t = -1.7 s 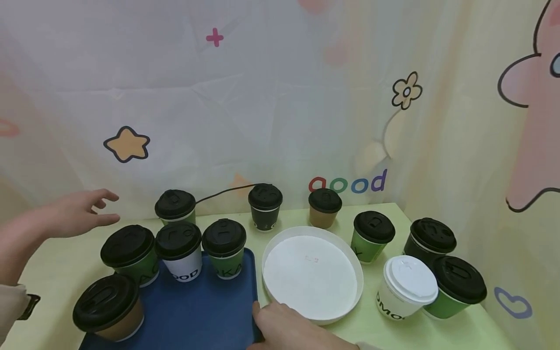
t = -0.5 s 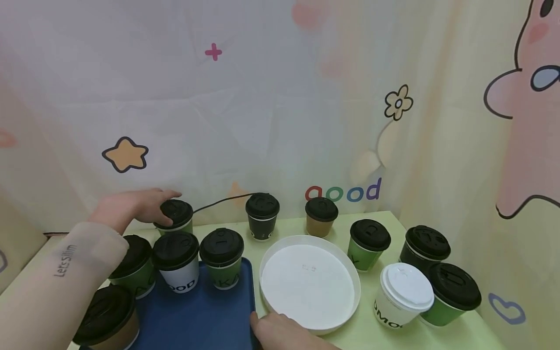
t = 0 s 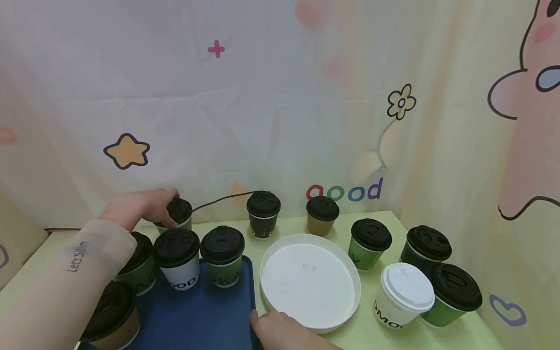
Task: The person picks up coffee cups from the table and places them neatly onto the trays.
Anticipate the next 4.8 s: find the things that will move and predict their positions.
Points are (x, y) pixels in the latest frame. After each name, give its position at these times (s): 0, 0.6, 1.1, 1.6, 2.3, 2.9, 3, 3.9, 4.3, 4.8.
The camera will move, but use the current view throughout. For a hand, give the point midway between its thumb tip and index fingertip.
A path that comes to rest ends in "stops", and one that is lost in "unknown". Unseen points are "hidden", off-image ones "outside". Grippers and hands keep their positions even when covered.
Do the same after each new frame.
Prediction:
green coffee cup with black lid: (177, 216) (175, 216) (170, 211) (170, 199) (194, 188) (206, 204) (207, 214) (193, 278) (183, 308) (179, 313)
left hand: (187, 210) (186, 209) (181, 204) (179, 188) (204, 178) (218, 194) (221, 202) (212, 265) (202, 294) (193, 302)

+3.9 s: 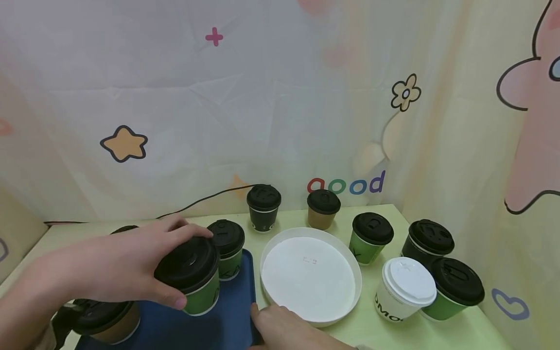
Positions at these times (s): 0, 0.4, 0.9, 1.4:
green coffee cup with black lid: (192, 274) (182, 304) (179, 308) (173, 308)
left hand: (211, 261) (201, 289) (193, 296) (182, 294)

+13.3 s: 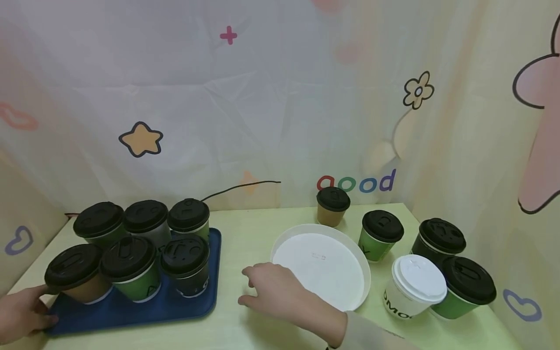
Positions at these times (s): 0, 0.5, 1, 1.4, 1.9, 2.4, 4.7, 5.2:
round white tray: (320, 269) (320, 269) (320, 269) (313, 271) (303, 273) (299, 276) stops
right hand: (247, 284) (294, 299) (301, 298) (296, 301) (290, 311) (282, 314) unknown

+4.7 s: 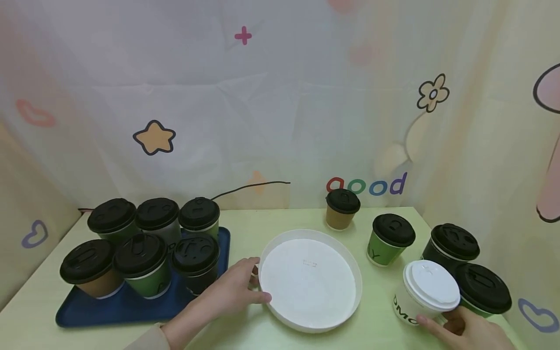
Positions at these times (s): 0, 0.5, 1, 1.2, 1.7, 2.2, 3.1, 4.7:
white coffee cup with white lid: hidden (421, 290) (414, 288) (414, 287) (401, 275) (333, 255) (284, 257) (276, 257)

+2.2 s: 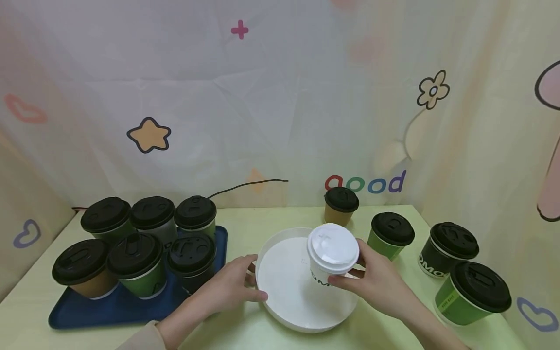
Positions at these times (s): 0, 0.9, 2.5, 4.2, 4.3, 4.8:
white coffee cup with white lid: (332, 255) (282, 257) (273, 256) stops
right hand: (331, 254) (286, 253) (330, 264) (451, 303) (450, 297) (447, 279)

